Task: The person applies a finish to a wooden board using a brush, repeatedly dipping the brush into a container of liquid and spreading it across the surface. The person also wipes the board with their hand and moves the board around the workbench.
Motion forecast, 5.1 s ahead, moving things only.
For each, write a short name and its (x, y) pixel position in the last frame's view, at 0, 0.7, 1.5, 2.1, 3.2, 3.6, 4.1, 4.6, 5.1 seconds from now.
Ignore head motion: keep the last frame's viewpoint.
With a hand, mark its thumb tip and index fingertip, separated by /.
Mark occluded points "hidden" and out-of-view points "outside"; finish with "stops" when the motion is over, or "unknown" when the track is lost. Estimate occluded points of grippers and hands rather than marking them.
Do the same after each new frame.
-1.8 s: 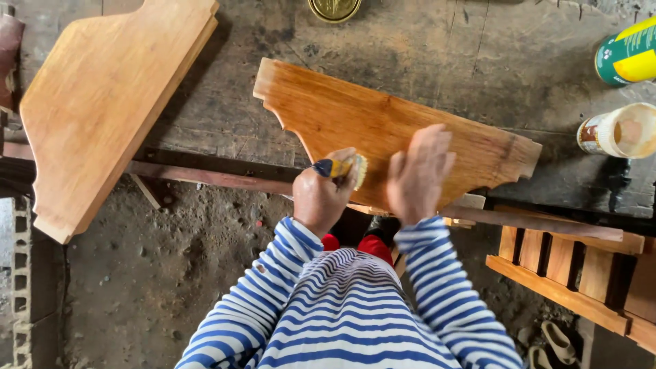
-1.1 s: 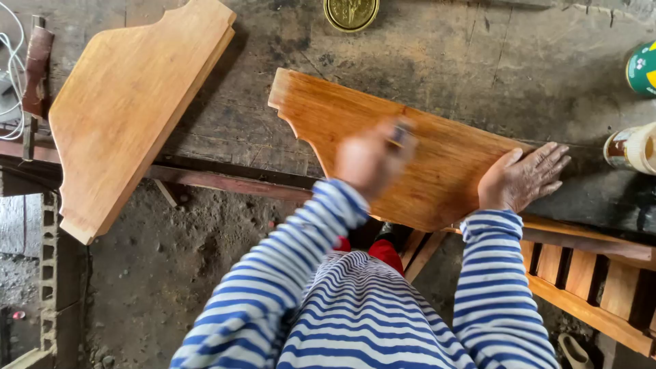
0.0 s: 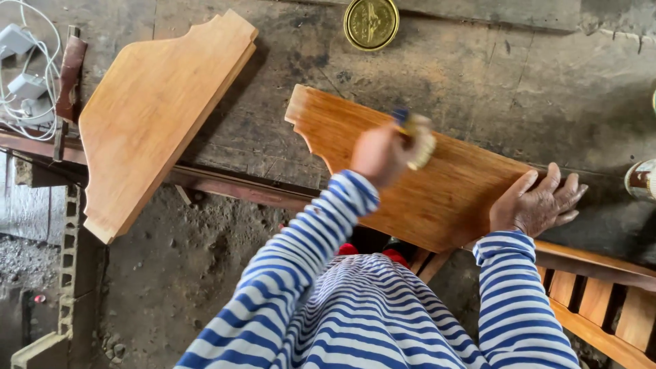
paintbrush with yellow and blue handle: (413, 133) (450, 181) (419, 211) (304, 142) (363, 149) (412, 177) (422, 136) (498, 154) (485, 172)
left hand: (421, 137)/(421, 125) (455, 186)/(457, 172) (423, 209)/(428, 190) (315, 142)/(314, 129) (375, 148)/(371, 136) (415, 181)/(418, 161) (439, 134)/(428, 127) (516, 157)/(492, 158) (515, 174)/(493, 170)
right hand: (535, 175)/(549, 167) (534, 175)/(548, 168) (533, 177)/(547, 170) (533, 176)/(546, 170) (533, 176)/(546, 169) (545, 189)/(555, 170) (545, 211)/(565, 177) (553, 222)/(576, 177) (593, 254)/(623, 225)

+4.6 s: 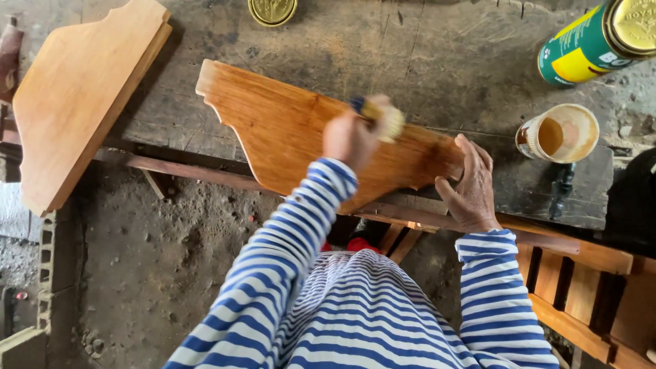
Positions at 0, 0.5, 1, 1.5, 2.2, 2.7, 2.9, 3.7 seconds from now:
paintbrush with yellow and blue handle: (376, 115) (366, 133) (339, 136) (348, 171) (243, 185) (277, 218) (228, 193) (220, 192)
left hand: (390, 116)/(373, 120) (391, 133)/(374, 131) (355, 138)/(345, 140) (366, 164)/(350, 161) (259, 183)/(244, 177) (284, 215)/(282, 197) (240, 191)/(230, 185) (229, 189)/(220, 175)
right hand: (441, 181)/(458, 137) (465, 206)/(491, 176) (467, 230)/(470, 214) (451, 224)/(449, 208) (427, 200)/(428, 184) (408, 196)/(422, 144) (406, 200)/(417, 139) (389, 222)/(403, 172)

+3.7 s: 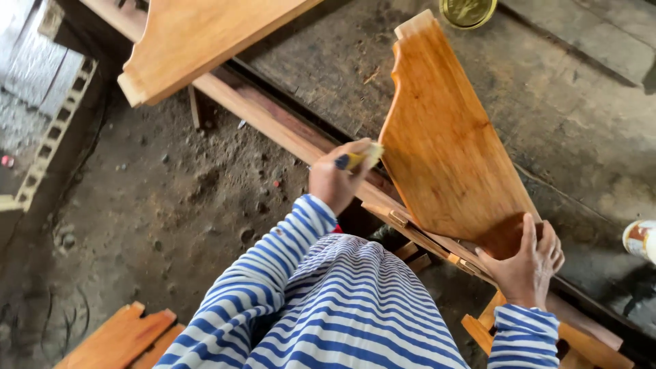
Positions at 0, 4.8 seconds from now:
paintbrush with yellow and blue handle: (359, 159) (141, 41)
shaped wooden board, darker amber: (453, 154) (362, 185)
left hand: (369, 160)/(369, 144) (137, 10)/(164, 47)
right hand: (481, 252)/(528, 215) (373, 245)/(354, 266)

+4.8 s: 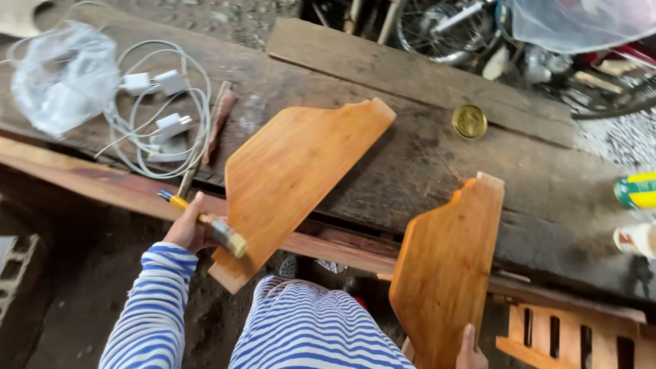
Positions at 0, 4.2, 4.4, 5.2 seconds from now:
paintbrush with yellow and blue handle: (207, 221) hidden outside (343, 268)
shaped wooden board, darker amber: (449, 277) (318, 125) stops
shaped wooden board, lighter tan: (292, 182) (177, 323) (212, 286) (432, 286)
right hand: (472, 323)/(457, 350) (206, 302)/(211, 280) (237, 275)/(243, 253) (480, 305)/(481, 303)

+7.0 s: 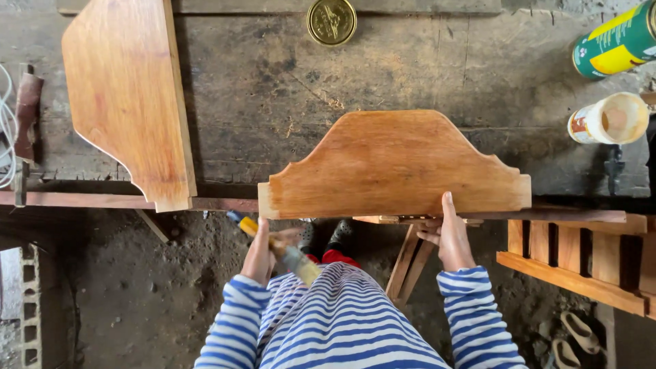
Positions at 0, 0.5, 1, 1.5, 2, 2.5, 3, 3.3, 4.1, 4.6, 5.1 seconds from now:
paintbrush with yellow and blue handle: (277, 249) (288, 234) (290, 211) (270, 207) (270, 229) (271, 265) (271, 289) (297, 252) (329, 214) (286, 211) (216, 193)
shaped wooden board, lighter tan: (395, 169) (395, 173) (398, 166) (404, 158) (399, 158) (399, 158) (399, 158) (393, 154) (392, 160) (393, 164) (394, 157)
left hand: (257, 219)/(301, 231) (278, 204)/(298, 231) (282, 181)/(301, 209) (264, 177)/(291, 192) (248, 203)/(289, 219) (255, 251)/(277, 252) (256, 277)/(270, 279) (289, 233)/(310, 242) (328, 189)/(349, 204) (274, 183)/(310, 185) (175, 190)/(211, 162)
right hand: (451, 187)/(431, 213) (422, 215)/(423, 228) (428, 199)/(440, 216) (331, 164)/(357, 132) (462, 163)/(501, 144) (317, 193)/(316, 156) (385, 115)/(398, 87) (439, 135)/(465, 115) (466, 194)/(478, 203) (452, 220)/(468, 205) (464, 212)/(493, 192)

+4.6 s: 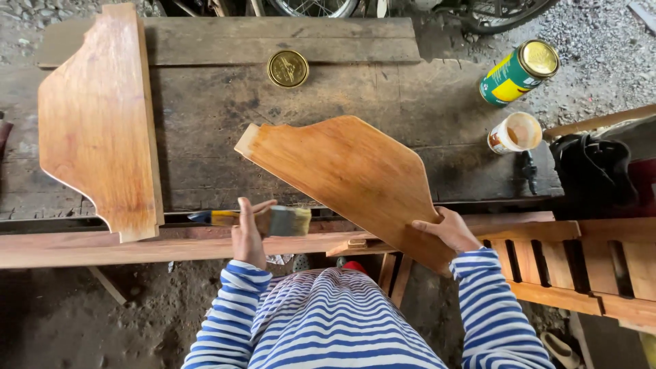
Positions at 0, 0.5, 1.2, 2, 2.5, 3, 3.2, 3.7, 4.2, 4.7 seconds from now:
paintbrush with yellow and blue handle: (256, 219) (188, 202) (244, 184) (313, 282) (323, 255) (326, 258) (325, 252) (313, 253) (314, 258) (307, 256)
shaped wooden board, lighter tan: (354, 182) (352, 171) (362, 176) (354, 201) (357, 185) (357, 188) (359, 186) (365, 179) (366, 175) (361, 179)
left hand: (244, 192)/(278, 196) (149, 195)/(184, 176) (213, 180)/(245, 168) (311, 257)/(318, 274) (326, 223)/(333, 242) (331, 228)/(335, 242) (329, 225)/(334, 238) (324, 230)/(326, 240) (322, 235)/(328, 243) (317, 232)/(320, 238)
right hand: (411, 226)/(424, 213) (419, 214)/(439, 193) (440, 187)/(436, 171) (440, 197)/(425, 178) (390, 240)/(377, 207) (431, 163)/(450, 136) (406, 155)/(428, 130) (318, 190)/(306, 169) (272, 192)/(255, 177) (341, 156)/(340, 132)

